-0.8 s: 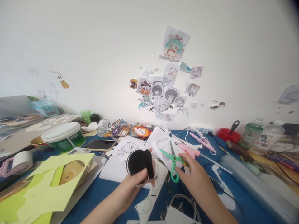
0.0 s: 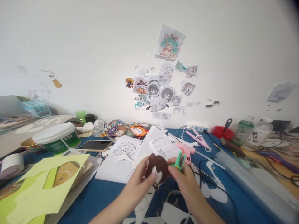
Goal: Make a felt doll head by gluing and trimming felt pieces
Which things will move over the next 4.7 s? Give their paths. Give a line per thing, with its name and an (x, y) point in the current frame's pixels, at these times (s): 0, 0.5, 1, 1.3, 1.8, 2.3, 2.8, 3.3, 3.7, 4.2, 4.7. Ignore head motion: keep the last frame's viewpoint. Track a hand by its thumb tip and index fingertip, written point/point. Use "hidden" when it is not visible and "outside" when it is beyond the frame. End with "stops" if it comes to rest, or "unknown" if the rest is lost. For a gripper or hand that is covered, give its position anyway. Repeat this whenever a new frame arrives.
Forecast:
black and brown felt doll head: (157, 169) (162, 170) (162, 167) (161, 163) (157, 164) (152, 167) (147, 189) (145, 193) (144, 198) (143, 202) (142, 199)
green scissors: (179, 162) (184, 158) (184, 157) (181, 160) (180, 160) (170, 163) (162, 164) (161, 180) stops
left hand: (158, 178)/(153, 156) (153, 164)/(154, 159) (153, 163)/(160, 168) (154, 167)/(157, 168) (146, 162)/(141, 154) (149, 165)/(151, 163) (147, 172)/(148, 177) (147, 173)/(147, 181) (150, 176)/(150, 183) (151, 177)/(151, 184) (151, 171)/(147, 183)
right hand: (168, 168)/(166, 169) (174, 158)/(171, 159) (173, 155)/(171, 159) (170, 155)/(169, 161) (166, 162)/(167, 163) (161, 164)/(160, 165) (160, 172)/(159, 160) (158, 206)/(152, 182) (158, 204)/(152, 186) (159, 207)/(151, 187) (155, 206)/(150, 186)

